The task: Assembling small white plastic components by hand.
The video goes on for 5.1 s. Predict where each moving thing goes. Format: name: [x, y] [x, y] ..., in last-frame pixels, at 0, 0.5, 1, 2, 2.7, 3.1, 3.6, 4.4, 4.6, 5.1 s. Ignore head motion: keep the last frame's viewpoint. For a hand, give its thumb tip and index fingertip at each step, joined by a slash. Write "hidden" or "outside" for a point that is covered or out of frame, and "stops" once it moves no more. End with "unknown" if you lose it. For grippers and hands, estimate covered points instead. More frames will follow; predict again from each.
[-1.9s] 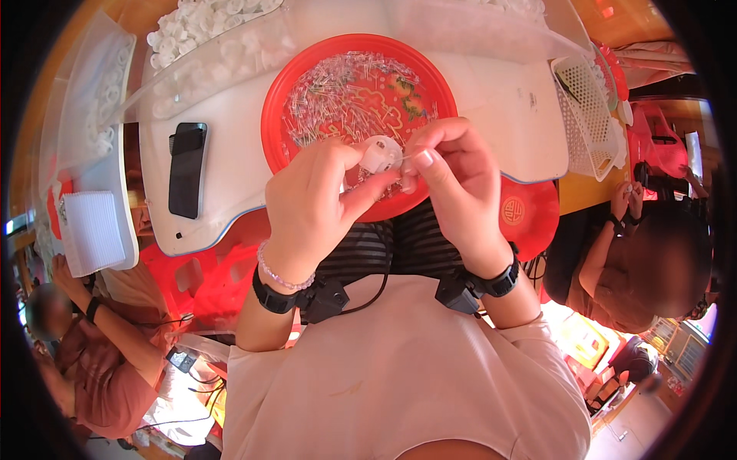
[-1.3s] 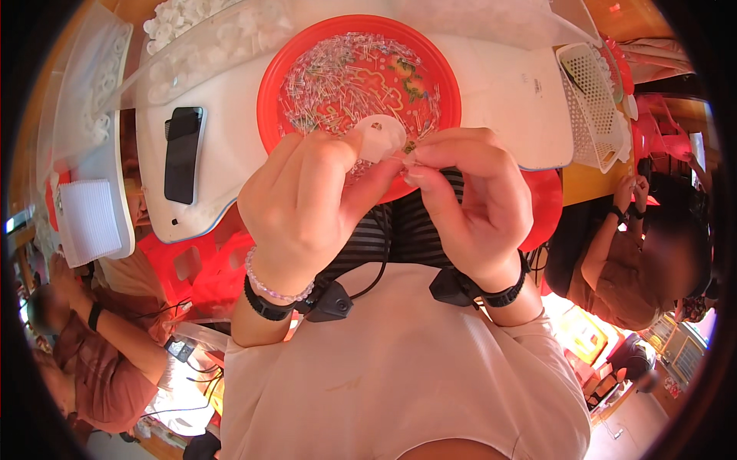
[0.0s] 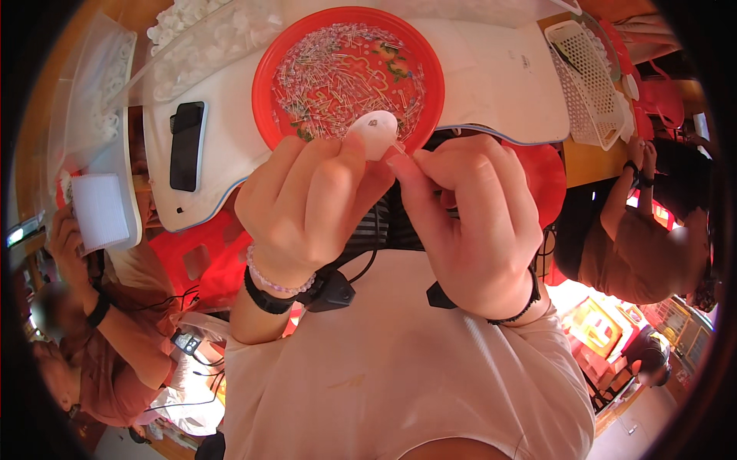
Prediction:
white round plastic base: [373, 133] [389, 152] [404, 164] [400, 162] [379, 147] [362, 136] [367, 137] hidden hidden hidden
clear LED with wire legs: [398, 148] hidden hidden [437, 191] [400, 155] [380, 145] hidden hidden hidden hidden
white round plastic base: hidden hidden hidden hidden hidden hidden hidden [308, 134] [307, 131] [334, 136]
left hand: [383, 152]/[347, 149] [397, 168]/[364, 172] [412, 179]/[377, 193] [423, 176]/[385, 187] [363, 164]/[353, 166] [385, 150]/[341, 158] [382, 150]/[348, 159] [316, 133]/[322, 125] [314, 132]/[324, 120] [328, 135]/[344, 121]
right hand: [405, 159]/[426, 163] [427, 189]/[448, 195] [436, 204]/[460, 207] [433, 203]/[472, 222] [390, 175]/[422, 179] [376, 166]/[369, 121] [378, 152]/[362, 134] outside [411, 42]/[409, 25] [395, 57]/[392, 50]

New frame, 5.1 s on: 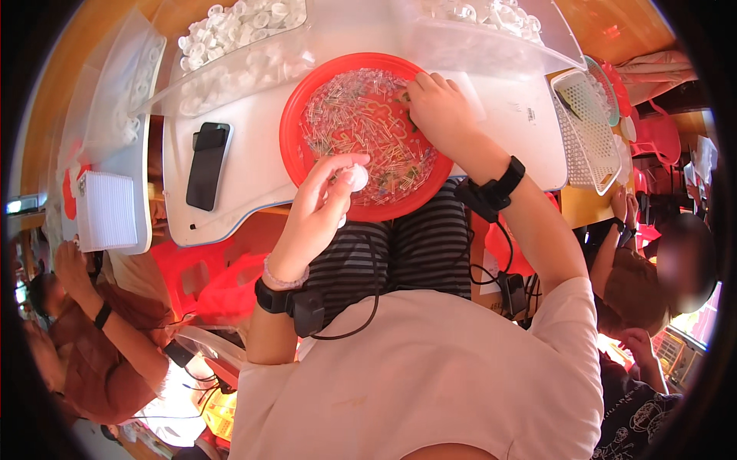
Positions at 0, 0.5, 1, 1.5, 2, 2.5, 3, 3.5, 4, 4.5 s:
white round plastic base: [356, 177] [362, 178] [365, 193] [368, 200] [375, 209] [378, 213] [377, 214] [376, 218] [378, 208] [382, 212]
clear LED with wire legs: hidden [392, 137] [396, 182] [391, 193] [388, 205] [390, 208] [392, 217] [394, 213] [395, 209] hidden
left hand: [352, 176]/[366, 164] [364, 193]/[370, 158] [364, 211]/[376, 168] [365, 218]/[383, 176] [372, 229]/[387, 186] [374, 232]/[390, 187] [354, 235]/[383, 191] [378, 234]/[390, 194] [376, 238]/[377, 175] [383, 238]/[385, 188]
right hand: [413, 104]/[411, 97] [401, 142]/[393, 129] [415, 181]/[408, 167] [407, 198]/[408, 179] [402, 207]/[412, 190] [395, 208]/[410, 194] [388, 219]/[400, 211] [381, 219]/[394, 214] [407, 213]/[407, 207] [400, 212]/[404, 210]

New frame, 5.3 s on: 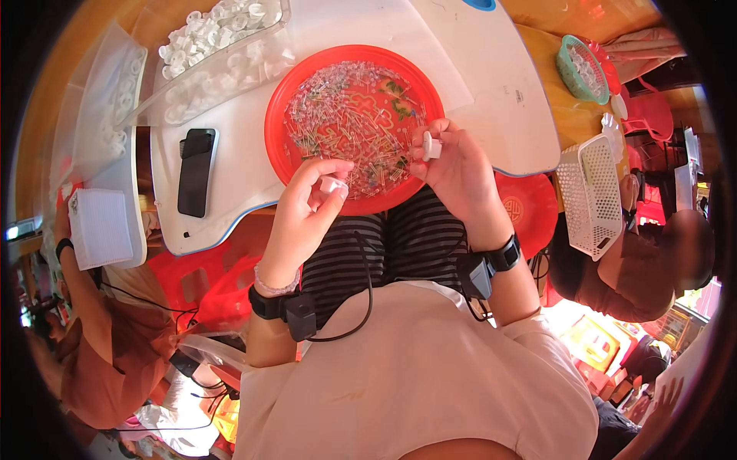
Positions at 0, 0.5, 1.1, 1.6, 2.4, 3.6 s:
white round plastic base: [431, 146] [421, 145] [408, 144] [416, 203] [429, 247] [438, 256]
white round plastic base: [333, 185] [337, 175] [331, 181] [333, 199] [344, 211] [367, 219]
clear LED with wire legs: hidden hidden hidden [357, 189] [367, 213] [386, 220]
left hand: [348, 192]/[348, 166] [347, 188]/[350, 166] [340, 200]/[343, 163] [357, 214]/[333, 180] [374, 222]/[341, 199] [385, 235]/[369, 187]
right hand: [445, 129]/[441, 131] [402, 112]/[388, 99] [383, 150]/[382, 139] [370, 193]/[369, 179] [385, 223]/[374, 208] [394, 224]/[400, 220]

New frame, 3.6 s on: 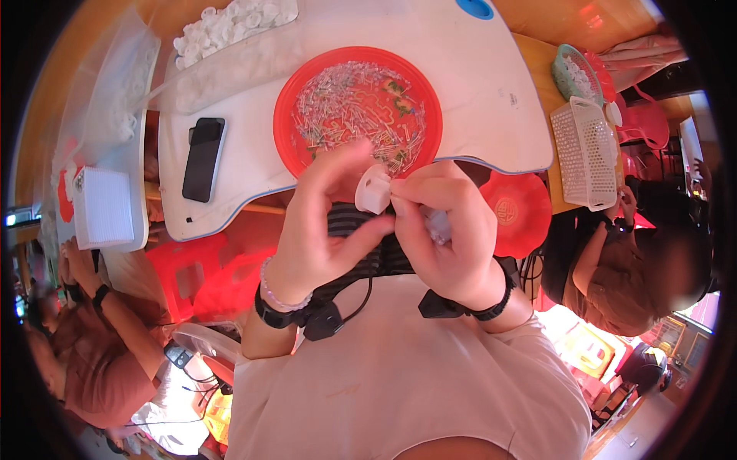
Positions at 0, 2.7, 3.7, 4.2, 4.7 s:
white round plastic base: [373, 190] [448, 104] [464, 114] [460, 113] [447, 107]
right hand: [397, 198]/[404, 188] [455, 107]/[457, 110] [471, 110]/[472, 110] [469, 109]/[468, 106] [456, 107]/[454, 103]

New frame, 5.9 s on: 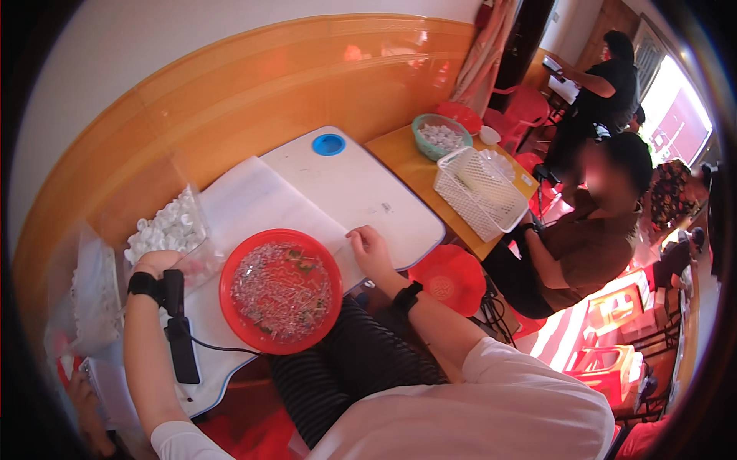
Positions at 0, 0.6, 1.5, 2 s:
left hand: [188, 265]/[192, 266] [201, 267]/[201, 265] [278, 325]/[268, 311] [292, 313]/[280, 299]
right hand: [353, 235]/[349, 237] [355, 235]/[350, 238] [324, 251]/[326, 250] [302, 262]/[298, 257]

